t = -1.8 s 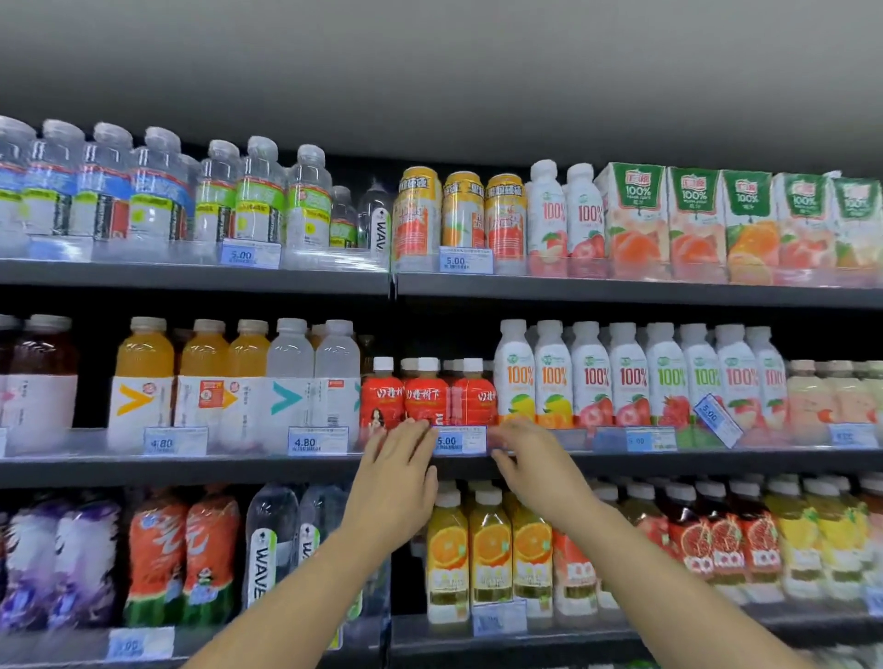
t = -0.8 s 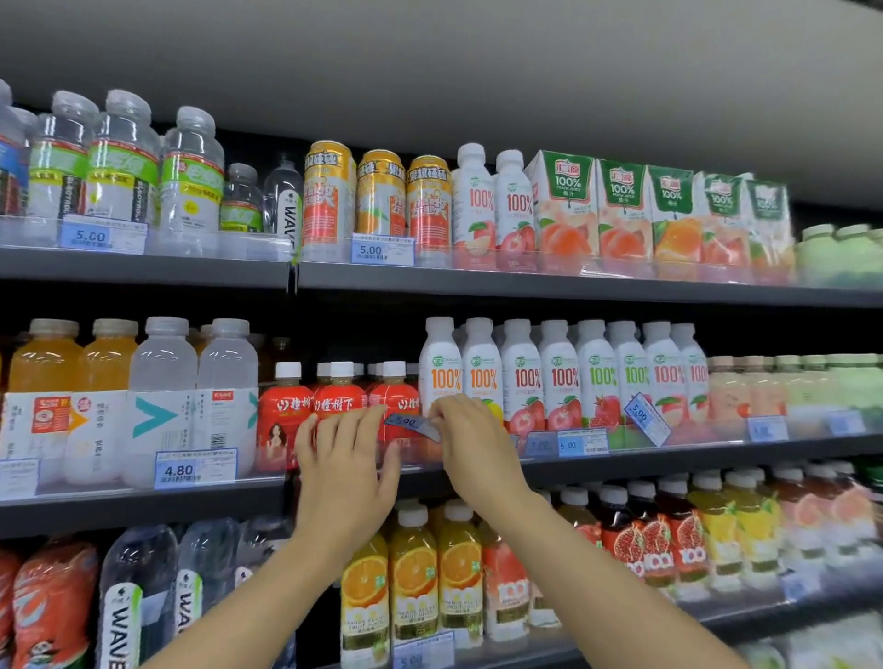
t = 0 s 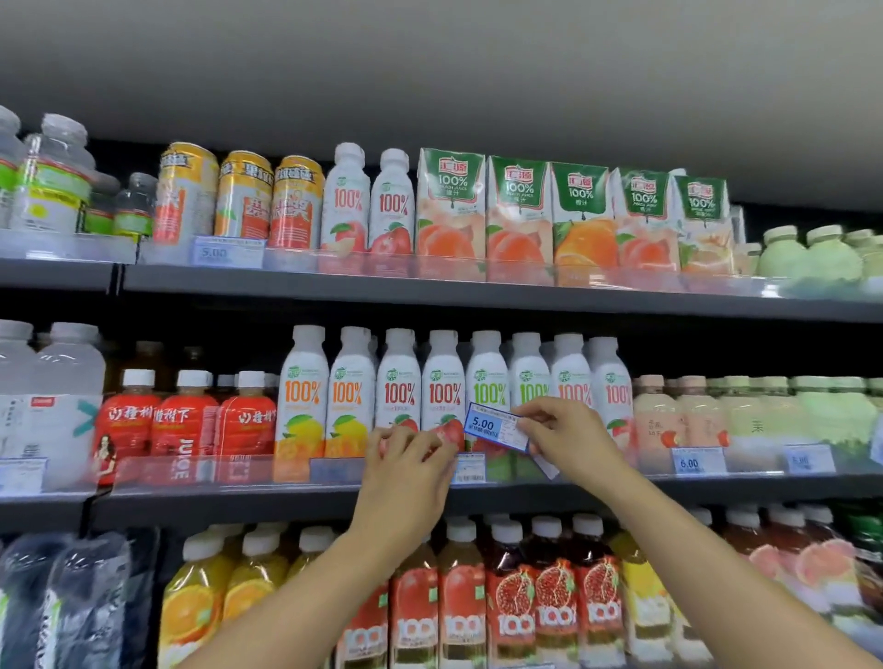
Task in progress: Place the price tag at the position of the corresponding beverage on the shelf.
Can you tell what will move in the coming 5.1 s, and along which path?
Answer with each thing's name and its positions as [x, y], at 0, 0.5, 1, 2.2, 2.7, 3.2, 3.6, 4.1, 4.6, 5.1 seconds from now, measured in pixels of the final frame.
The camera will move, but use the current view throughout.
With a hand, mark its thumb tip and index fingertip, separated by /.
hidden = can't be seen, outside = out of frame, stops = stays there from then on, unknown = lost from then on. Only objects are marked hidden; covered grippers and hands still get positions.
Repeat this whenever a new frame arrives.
blue-white 5.00 price tag: [497, 428] [499, 433] [454, 419] [417, 436] [433, 471] [425, 468] stops
light-blue 5.00 price tag: [466, 469] [464, 468] hidden [409, 497] [410, 497] [387, 472] [254, 441] [185, 429] [185, 477] [177, 476]
blue-white 5.00 price tag: [337, 470] [337, 470] [337, 470] [337, 470] [337, 470] [337, 470] [337, 470] [337, 470] [337, 470] [316, 471]
left hand: [450, 463]/[451, 449] [442, 468]/[452, 454] [367, 459]/[375, 459] [383, 493]/[389, 480] [383, 492]/[390, 481] [360, 476]/[368, 461] [203, 500]/[208, 466] [162, 492]/[167, 466] [157, 495]/[165, 459] [203, 483]/[209, 454]
right hand: [521, 420]/[513, 416] [522, 426]/[513, 423] [484, 417]/[475, 422] [449, 435]/[435, 426] [463, 457]/[445, 448] [393, 463]/[385, 436] [285, 433]/[276, 430] [216, 436]/[205, 424] [202, 480]/[191, 459] [321, 431]/[318, 431]

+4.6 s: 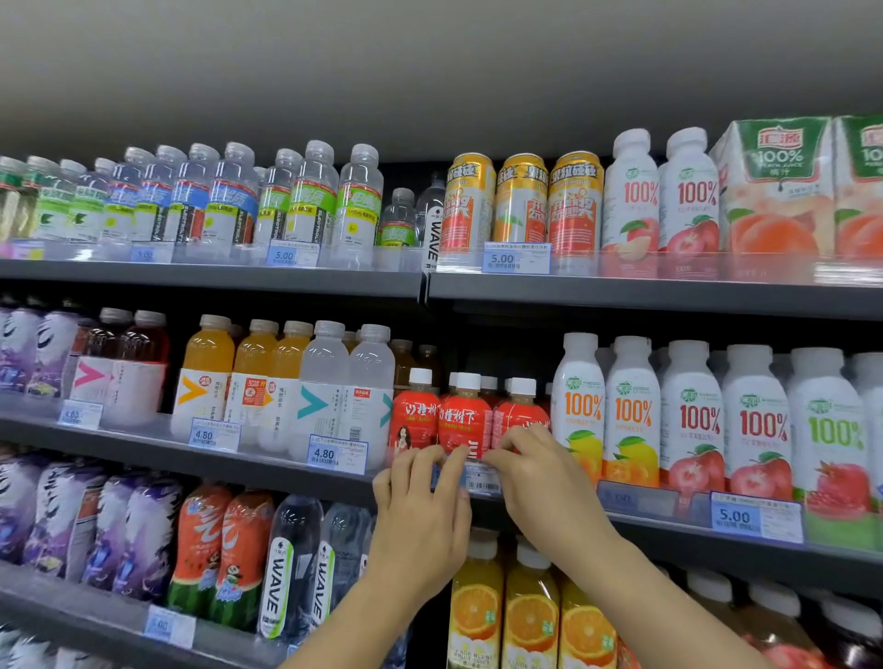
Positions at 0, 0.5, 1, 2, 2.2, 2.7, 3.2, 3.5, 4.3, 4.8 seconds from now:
blue-white 5.00 price tag: [637, 501] [623, 499] [643, 493] outside outside outside outside outside outside outside
blue-white 5.00 price tag: outside outside outside outside outside outside outside outside outside [861, 555]
left hand: [460, 494]/[458, 458] [500, 490]/[495, 459] [571, 506]/[565, 471] [859, 557]/[845, 523] outside/[879, 484] outside outside outside outside [842, 527]/[821, 517]
right hand: [493, 485]/[482, 462] [618, 454]/[607, 451] [644, 480]/[627, 467] outside outside outside outside outside outside outside/[861, 510]

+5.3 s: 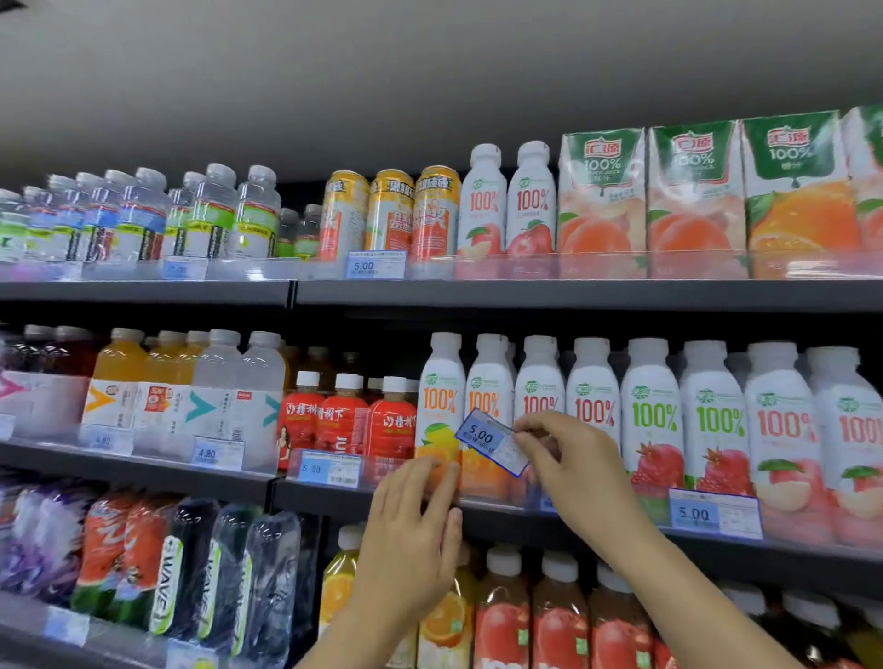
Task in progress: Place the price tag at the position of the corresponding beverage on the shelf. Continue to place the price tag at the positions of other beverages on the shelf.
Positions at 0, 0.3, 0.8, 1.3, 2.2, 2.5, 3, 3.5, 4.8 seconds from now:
blue-white 5.00 price tag: [493, 441] [474, 444] [453, 456] [465, 483] [450, 481] stops
blue-white 5.00 price tag: hidden hidden hidden [529, 495] [585, 426] [758, 435] outside [875, 476] [852, 528]
left hand: [454, 511]/[449, 469] [451, 512]/[445, 471] [452, 503]/[444, 473] [452, 501]/[453, 468] [502, 497]/[501, 469] [665, 519]/[657, 496] outside/[869, 514] outside/[878, 521] outside/[850, 511]
right hand: [521, 436]/[511, 433] [500, 445]/[492, 436] [476, 456]/[468, 446] [528, 446]/[510, 429] [597, 415]/[587, 403] [774, 430]/[763, 428] outside outside outside/[875, 503]

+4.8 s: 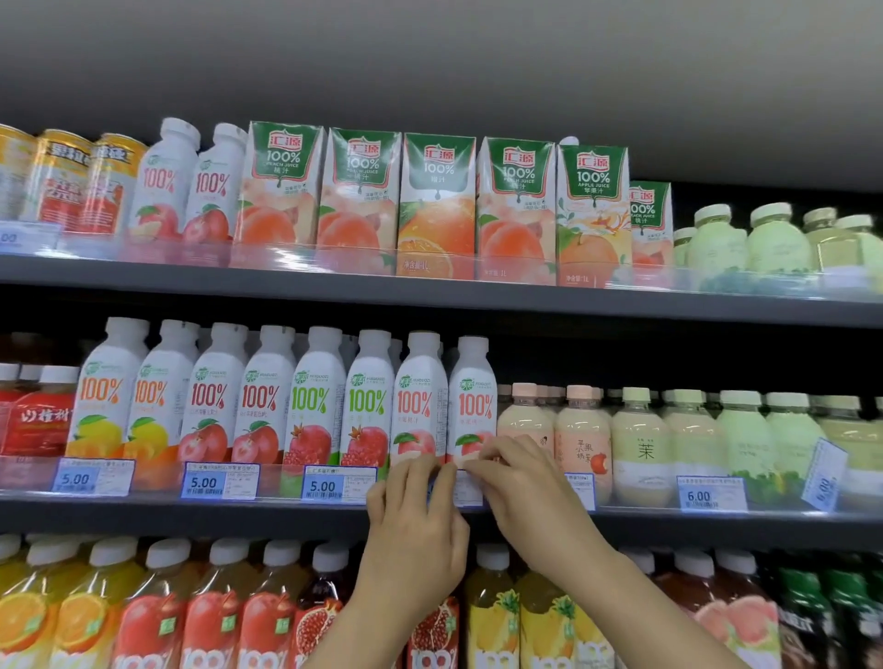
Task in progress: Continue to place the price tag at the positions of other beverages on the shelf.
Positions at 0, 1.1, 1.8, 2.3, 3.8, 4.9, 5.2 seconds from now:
blue-white 5.00 price tag: [465, 487] [432, 488] stops
blue-white 6.00 price tag: [581, 491] [554, 492] [556, 493] [562, 492] [592, 494] [757, 470] [805, 463]
blue-white 6.00 price tag: [712, 494] [712, 494] [712, 494] [712, 494] [712, 494] [712, 494] [731, 497]
left hand: [450, 515]/[449, 473] [530, 508]/[517, 476] [533, 504]/[519, 475] [532, 506]/[517, 472] [582, 498]/[570, 477] [752, 463]/[751, 450] [706, 495]/[707, 476]
right hand: [477, 501]/[460, 465] [573, 472]/[556, 460] [574, 472]/[561, 460] [600, 487]/[591, 456] [692, 476]/[679, 459] [765, 468]/[751, 449] [817, 450]/[797, 440]

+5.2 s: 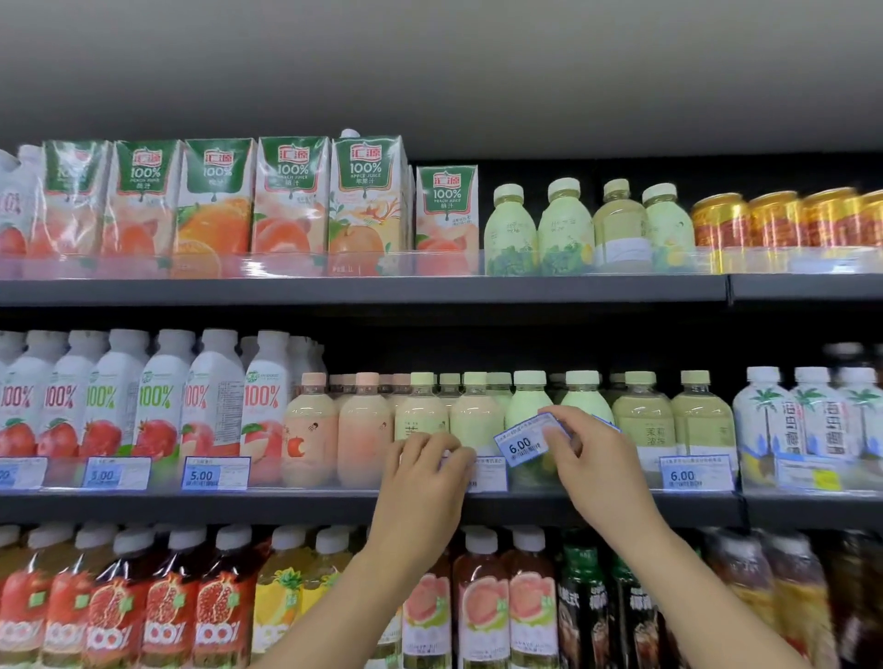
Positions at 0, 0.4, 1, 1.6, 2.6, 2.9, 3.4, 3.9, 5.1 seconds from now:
blue-white 6.00 price tag: [528, 439] [529, 445] [481, 427] [451, 438] [451, 474] stops
blue-white 6.00 price tag: [484, 475] [472, 459] [454, 501] [461, 486] [433, 490] [368, 477] [342, 429] [331, 473] [325, 475]
left hand: [465, 473]/[468, 455] [447, 446]/[453, 445] [416, 514]/[428, 501] [433, 498]/[439, 472] [408, 488]/[407, 490] [350, 476]/[355, 474] [307, 508]/[316, 476] [303, 506]/[313, 463] [546, 502]/[553, 476]
right hand: [550, 425]/[537, 416] [545, 429]/[537, 430] [510, 423]/[499, 428] [479, 440]/[469, 436] [464, 450]/[450, 434] [373, 468]/[354, 465] [363, 435]/[351, 423] [340, 462]/[325, 447] [605, 436]/[599, 411]

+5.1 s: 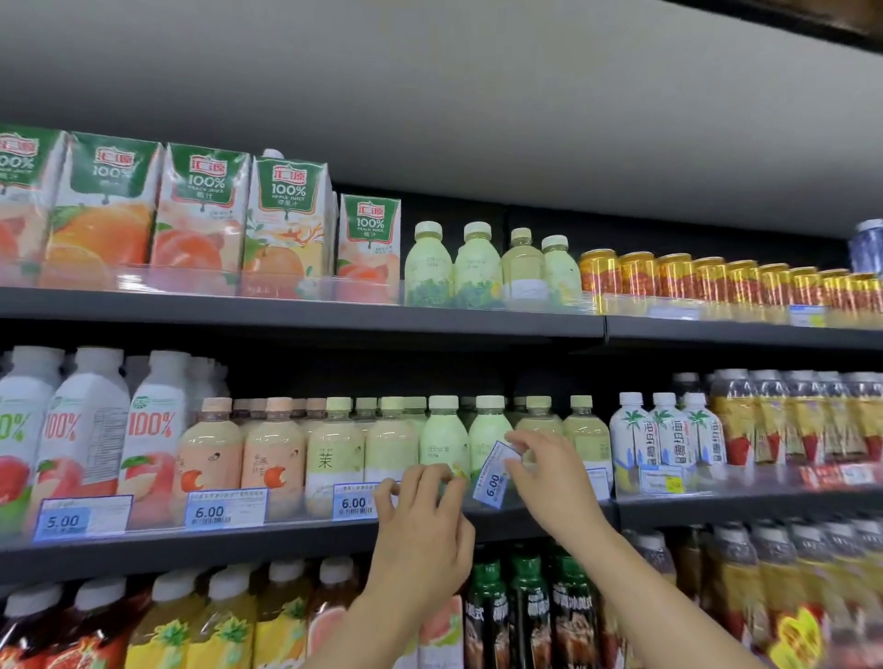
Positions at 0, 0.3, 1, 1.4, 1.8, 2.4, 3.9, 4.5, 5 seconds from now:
blue-white 6.00 price tag: [495, 473] [498, 476] [492, 448] [563, 449] [665, 440] [707, 444] [658, 478] [665, 482] [665, 482]
blue-white 6.00 price tag: [597, 481] [597, 481] [597, 481] [597, 481] [597, 481] [588, 486] [588, 513] [558, 507] [503, 467]
left hand: [455, 521]/[463, 495] [453, 509]/[460, 484] [472, 447]/[468, 430] [518, 454]/[517, 436] [592, 488]/[587, 469] [570, 482]/[580, 481] [560, 532]/[571, 518] [548, 494]/[539, 499] [464, 523]/[454, 491]
right hand: [508, 456]/[504, 432] [501, 467]/[494, 447] [496, 456]/[499, 426] [575, 443]/[564, 439] [655, 437]/[639, 431] [661, 442]/[654, 440] [596, 473]/[581, 469] [573, 491]/[562, 490] [529, 464]/[519, 471]

